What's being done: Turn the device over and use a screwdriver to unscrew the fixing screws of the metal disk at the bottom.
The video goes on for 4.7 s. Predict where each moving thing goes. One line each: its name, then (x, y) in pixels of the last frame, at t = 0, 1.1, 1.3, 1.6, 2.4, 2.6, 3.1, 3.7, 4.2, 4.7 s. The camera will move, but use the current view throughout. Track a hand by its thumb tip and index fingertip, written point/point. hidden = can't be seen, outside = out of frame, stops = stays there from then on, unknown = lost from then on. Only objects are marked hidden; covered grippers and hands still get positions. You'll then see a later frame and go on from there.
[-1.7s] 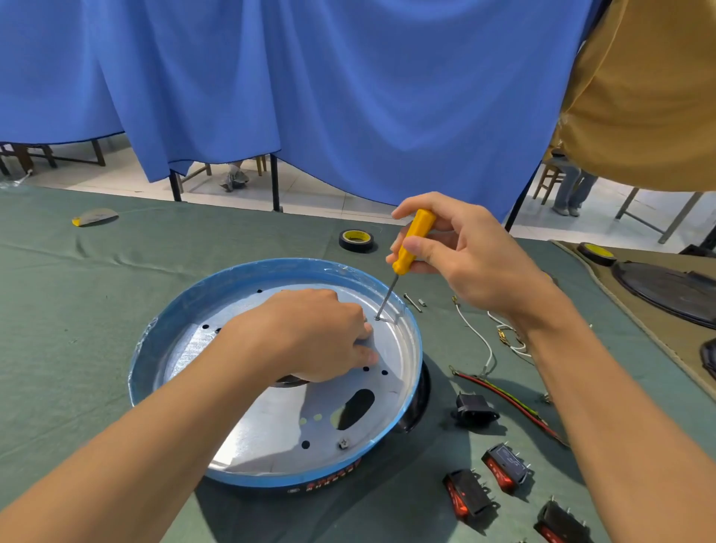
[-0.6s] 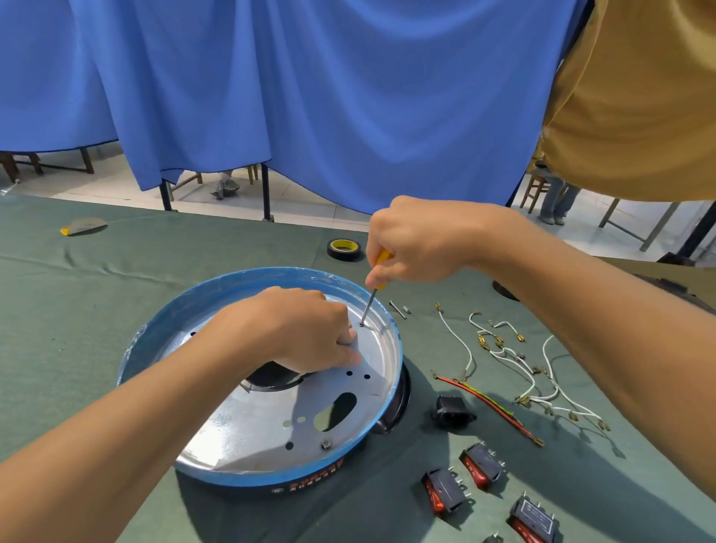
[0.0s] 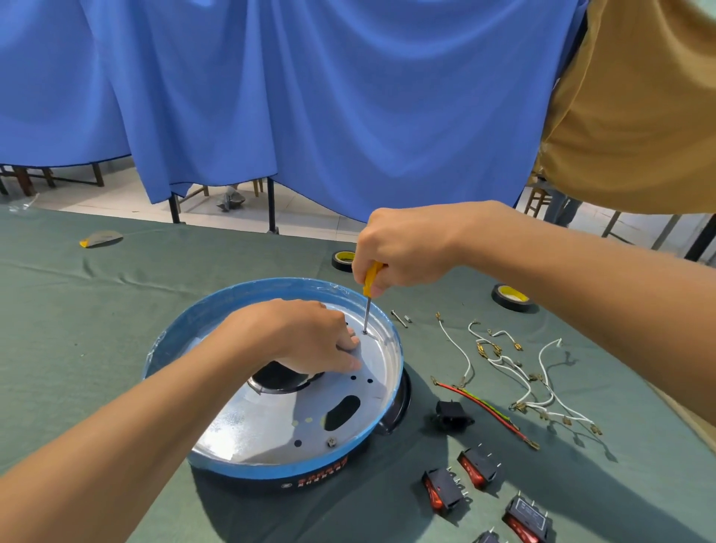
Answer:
yellow-handled screwdriver: (370, 281) (376, 277) (375, 278) (368, 277) (379, 282) (389, 286) (376, 278) (360, 297) (379, 282) (379, 280)
left hand: (364, 358)/(356, 354) (363, 363)/(356, 334) (359, 354)/(351, 338) (356, 350)/(353, 340) (364, 351)/(358, 343) (367, 349)/(359, 344) (364, 348)/(352, 343) (363, 350)/(357, 346) stops
right hand: (365, 290)/(369, 289) (368, 274)/(397, 278) (364, 276)/(389, 277) (367, 280)/(382, 280) (361, 272)/(398, 281) (372, 282)/(409, 285) (352, 292)/(390, 284) (348, 294)/(365, 281) (350, 270)/(398, 281) (358, 266)/(385, 268)

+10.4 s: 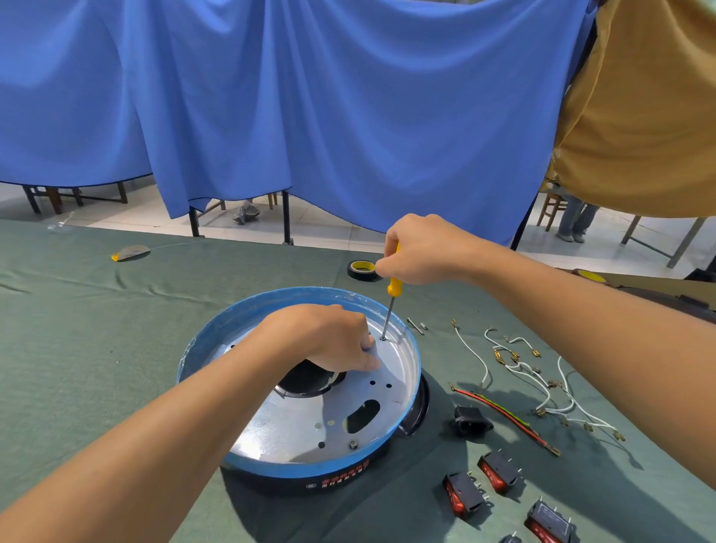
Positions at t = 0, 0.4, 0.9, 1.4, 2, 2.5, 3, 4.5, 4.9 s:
yellow-handled screwdriver: (395, 287) (397, 287) (393, 286) (395, 289) (394, 287) (383, 279) (392, 288) (383, 320) (378, 318)
right hand: (382, 266)/(393, 264) (377, 263)/(400, 265) (378, 261)/(396, 262) (366, 265)/(399, 275) (374, 265)/(392, 268) (365, 262)/(390, 266) (378, 306)/(375, 303) (387, 342)/(386, 329) (379, 343)/(382, 334)

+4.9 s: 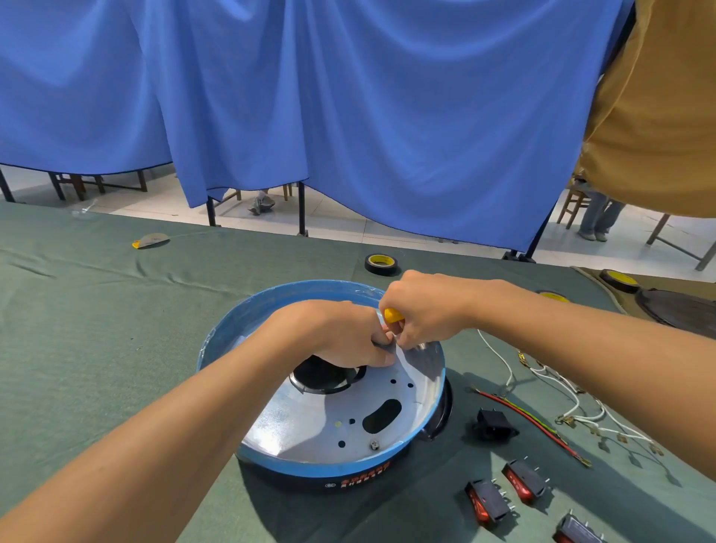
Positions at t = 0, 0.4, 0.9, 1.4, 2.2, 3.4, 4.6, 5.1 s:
yellow-handled screwdriver: (398, 315) (396, 322) (398, 321) (388, 321) (432, 250) (420, 279) stops
left hand: (398, 351)/(397, 350) (398, 352)/(390, 356) (398, 353)/(392, 354) (396, 353)/(393, 353) (393, 352)/(398, 336) stops
right hand: (399, 340)/(401, 331) (403, 338)/(390, 331) (398, 340)/(398, 329) (395, 350)/(390, 331) (415, 213)/(415, 206) (401, 246)/(424, 255) (398, 263)/(412, 265) (391, 247)/(427, 261)

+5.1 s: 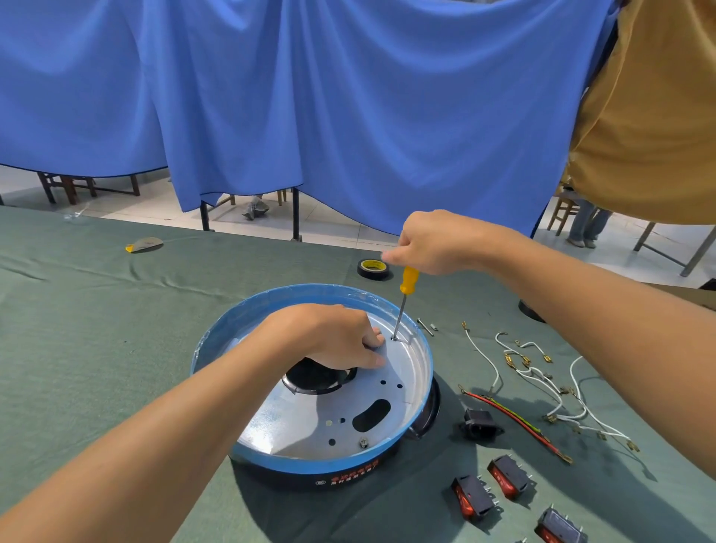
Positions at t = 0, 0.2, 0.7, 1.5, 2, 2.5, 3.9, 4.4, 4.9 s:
yellow-handled screwdriver: (408, 284) (411, 284) (407, 283) (407, 283) (408, 284) (410, 283) (411, 283) (424, 228) (406, 321)
right hand: (381, 252)/(417, 266) (383, 252)/(423, 265) (377, 252)/(412, 264) (388, 268)/(410, 268) (389, 265)/(407, 265) (385, 250)/(420, 264) (395, 264)/(409, 257) (411, 242)/(398, 247) (394, 330)/(399, 332)

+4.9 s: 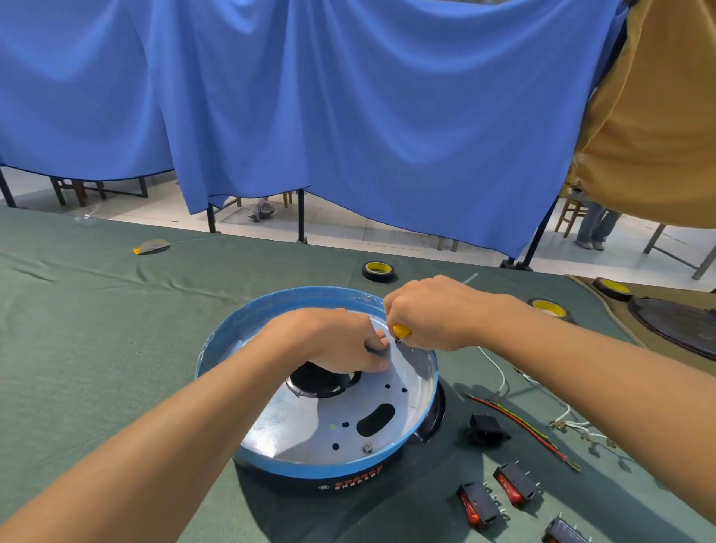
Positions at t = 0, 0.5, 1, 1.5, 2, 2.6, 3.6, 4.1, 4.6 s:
yellow-handled screwdriver: (411, 325) (398, 325) (401, 303) (427, 311) (425, 313) (450, 246) (403, 301) (396, 298) (408, 296)
small metal screw: (398, 340) (398, 339) (395, 325) (426, 324) (422, 326) hidden hidden hidden hidden
left hand: (390, 359)/(394, 344) (390, 358)/(391, 354) (388, 359)/(392, 343) (389, 358)/(393, 341) (388, 359)/(394, 341) (386, 359)/(391, 341) (386, 364)/(392, 333) (385, 364)/(391, 333) (388, 381)/(336, 400)
right hand: (399, 333)/(404, 335) (403, 335)/(400, 334) (404, 302)/(396, 312) (437, 317)/(432, 322) (425, 325)/(412, 328) (418, 227)/(430, 255) (370, 252)/(412, 294) (377, 272)/(397, 298) (394, 259)/(418, 285)

